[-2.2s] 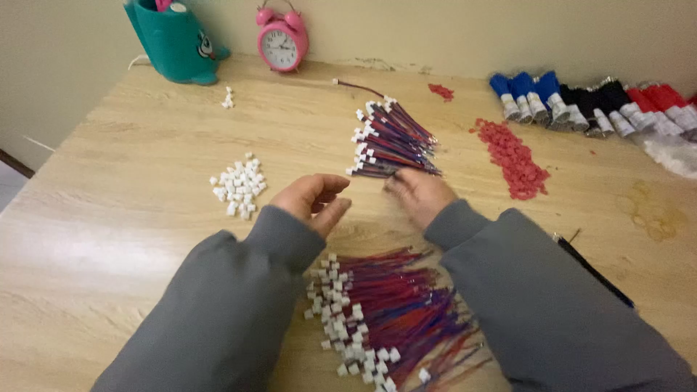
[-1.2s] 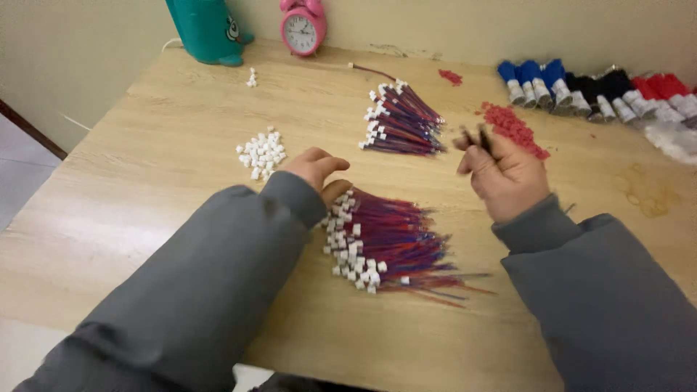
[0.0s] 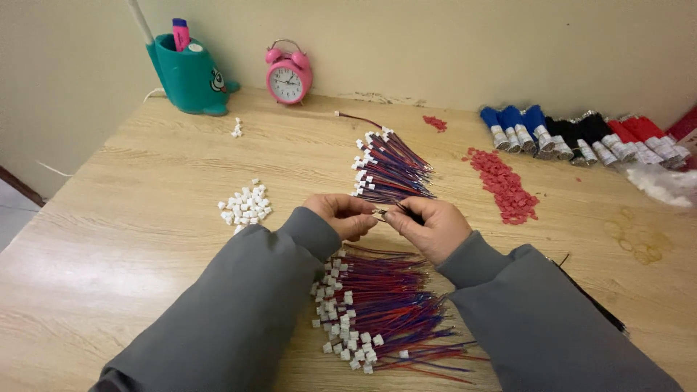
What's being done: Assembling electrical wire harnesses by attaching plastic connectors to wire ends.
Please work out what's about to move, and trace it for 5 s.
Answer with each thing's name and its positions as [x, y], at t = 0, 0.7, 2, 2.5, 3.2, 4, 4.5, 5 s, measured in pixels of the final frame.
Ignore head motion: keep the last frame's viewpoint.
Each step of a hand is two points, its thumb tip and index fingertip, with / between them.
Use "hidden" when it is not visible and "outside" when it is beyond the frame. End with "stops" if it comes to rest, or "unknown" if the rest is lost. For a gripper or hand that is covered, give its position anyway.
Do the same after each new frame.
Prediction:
small bunch of black wires: [408, 212] [405, 210] [403, 215] [399, 219] [400, 213] [397, 214] [395, 218] [392, 220]
wire harness with white connector: [390, 220] [383, 225] [382, 224] [383, 225] [383, 220] [375, 205] stops
left hand: [373, 222]/[371, 211] [363, 218]/[369, 209] [366, 220]/[365, 205] [367, 220]/[365, 206] [372, 217]/[369, 201] [344, 242]/[347, 234] [351, 240]/[354, 227] [347, 240]/[352, 236]

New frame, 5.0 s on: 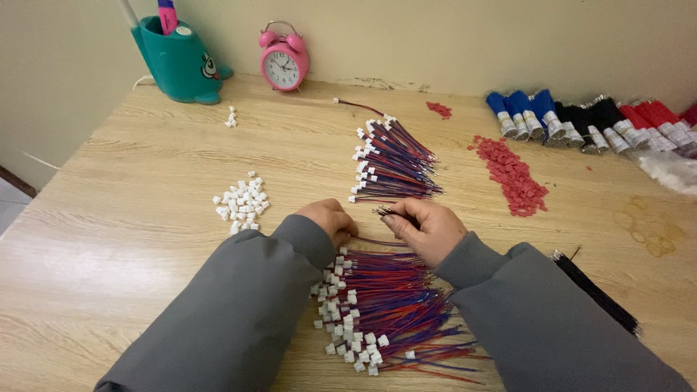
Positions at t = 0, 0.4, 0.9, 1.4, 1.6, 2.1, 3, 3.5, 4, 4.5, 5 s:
small bunch of black wires: [396, 215] [398, 218] [404, 212] [406, 211] [405, 212] [406, 214] [402, 216] [402, 214] [407, 200] [397, 201] [391, 218]
wire harness with white connector: [378, 242] [380, 223] [383, 226] [384, 221] [384, 221] [385, 221] [387, 224] [383, 219] [389, 213] [378, 214] hidden
left hand: [349, 234]/[353, 230] [368, 221]/[371, 212] [369, 219]/[372, 214] [366, 214]/[374, 208] [368, 216]/[375, 209] [369, 217]/[375, 208] [374, 219]/[378, 212] [373, 216]/[376, 207] [367, 210]/[367, 203] [350, 246]/[350, 235] [359, 232]/[364, 226]
right hand: [389, 221]/[390, 225] [388, 220]/[386, 223] [383, 219]/[386, 215] [390, 215]/[390, 216] [390, 215]/[389, 217] [389, 219]/[391, 224] [388, 222]/[394, 224] [391, 217]/[391, 219] [399, 199]/[398, 200] [394, 209]/[393, 211] [387, 224]/[386, 228]

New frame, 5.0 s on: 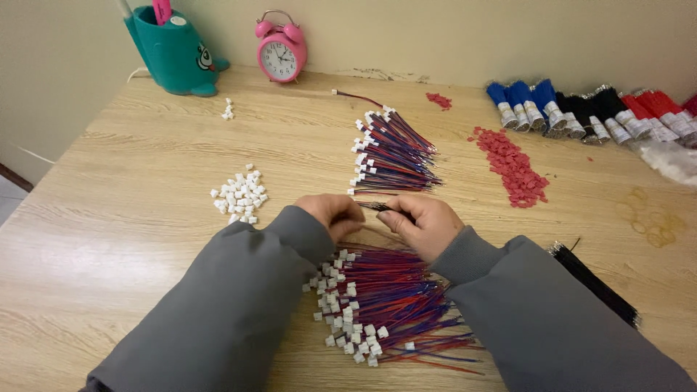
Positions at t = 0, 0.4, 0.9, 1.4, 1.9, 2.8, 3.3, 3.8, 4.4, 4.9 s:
small bunch of black wires: [390, 210] [393, 212] [403, 203] [404, 202] [404, 202] [414, 180] [381, 215] [390, 213] [394, 210] [398, 208]
wire harness with white connector: [381, 232] [384, 227] [382, 217] [381, 212] [381, 211] [385, 215] [371, 220] [379, 201] hidden hidden
left hand: [358, 225]/[363, 218] [368, 212]/[368, 209] [362, 207]/[368, 201] [363, 204]/[366, 195] [368, 208]/[366, 194] [344, 202]/[352, 187] [332, 246]/[330, 237] [345, 221]/[353, 218] [363, 219]/[366, 213] [360, 211]/[364, 197]
right hand: [386, 216]/[385, 220] [385, 219]/[383, 221] [386, 211]/[386, 208] [389, 205]/[388, 206] [390, 206]/[390, 208] [406, 181]/[401, 182] [384, 224]/[386, 225] [381, 218]/[383, 223] [379, 210]/[379, 219] [384, 213]/[385, 210]

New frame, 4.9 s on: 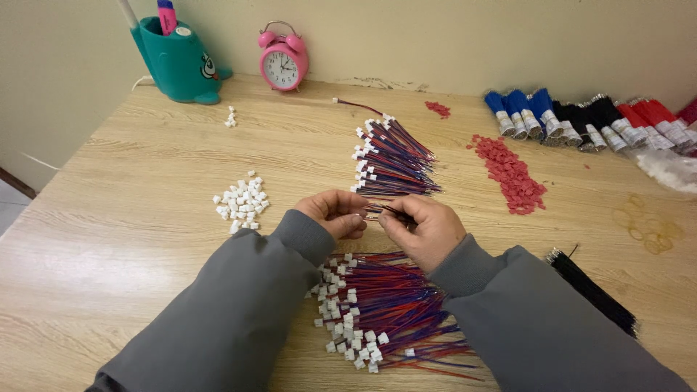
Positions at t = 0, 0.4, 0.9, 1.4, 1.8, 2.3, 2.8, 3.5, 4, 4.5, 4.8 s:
small bunch of black wires: [397, 215] [397, 213] [397, 212] [397, 212] [399, 209] [398, 211] [397, 197] [379, 231] [384, 222] [392, 221] [402, 214]
left hand: [360, 217]/[364, 203] [362, 217]/[366, 202] [363, 218]/[366, 203] [363, 216]/[366, 202] [360, 214]/[363, 200] [364, 216]/[367, 203] [362, 214]/[365, 201] [335, 251]/[333, 242] [361, 227]/[362, 221] [365, 224]/[364, 221] [360, 219]/[368, 213]
right hand: [384, 219]/[385, 217] [383, 221]/[385, 219] [381, 218]/[386, 216] [383, 218]/[387, 218] [383, 217]/[386, 215] [383, 217]/[388, 218] [395, 199]/[389, 201] [387, 240]/[386, 244] [382, 229]/[377, 230] [380, 224]/[380, 225] [383, 222]/[385, 221]

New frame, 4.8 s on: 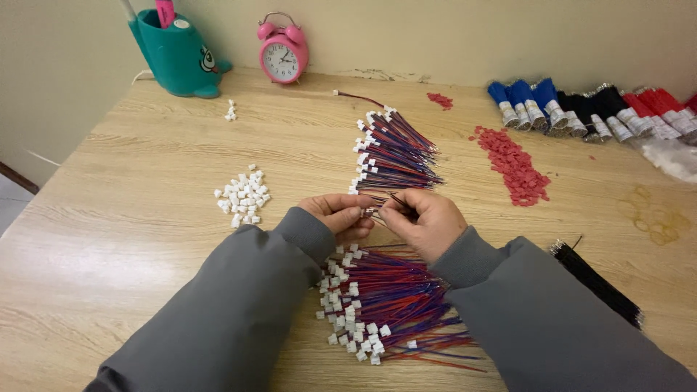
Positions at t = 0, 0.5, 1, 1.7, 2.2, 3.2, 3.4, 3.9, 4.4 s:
small bunch of black wires: [403, 206] [401, 205] [400, 207] [398, 205] [412, 178] [395, 214] [395, 213] [404, 206] [403, 206]
wire harness with white connector: [378, 219] [381, 222] [378, 218] [380, 217] [390, 210] hidden hidden hidden hidden
left hand: [361, 211]/[368, 205] [369, 214]/[372, 208] [369, 215]/[373, 208] [368, 213]/[368, 201] [359, 202]/[358, 188] [367, 226]/[371, 214] [376, 221]/[374, 212] [369, 214]/[373, 209] [366, 212]/[366, 199]
right hand: [384, 214]/[386, 213] [383, 211]/[383, 210] [382, 214]/[383, 213] [380, 215]/[386, 212] [404, 182]/[402, 185] [382, 220]/[382, 219] [383, 220]/[383, 220] [387, 214]/[387, 211] [389, 214]/[389, 213]

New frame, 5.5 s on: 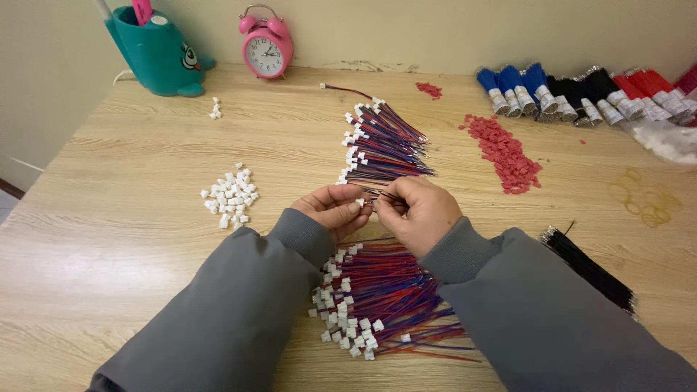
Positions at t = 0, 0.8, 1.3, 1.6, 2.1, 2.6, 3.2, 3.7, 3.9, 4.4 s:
small bunch of black wires: [392, 199] [389, 199] [388, 200] [386, 200] [387, 179] [371, 215] [376, 211] [375, 213] [376, 211] [384, 206]
wire harness with white connector: hidden hidden hidden hidden hidden hidden [375, 239] [369, 221] [370, 221] [369, 210]
left hand: [360, 206]/[360, 194] [357, 208]/[357, 191] [358, 206]/[355, 191] [362, 206]/[360, 191] [347, 199]/[349, 177] [339, 248]/[337, 239] [346, 236]/[356, 232] [353, 213]/[352, 205] [351, 210]/[351, 203] [356, 211]/[359, 196]
right hand: [380, 203]/[386, 208] [376, 202]/[383, 206] [377, 202]/[383, 210] [374, 203]/[380, 208] [387, 178]/[383, 181] [373, 221]/[373, 223] [374, 214]/[372, 218] [374, 217]/[372, 223] [373, 216]/[373, 219] [376, 209]/[377, 207]

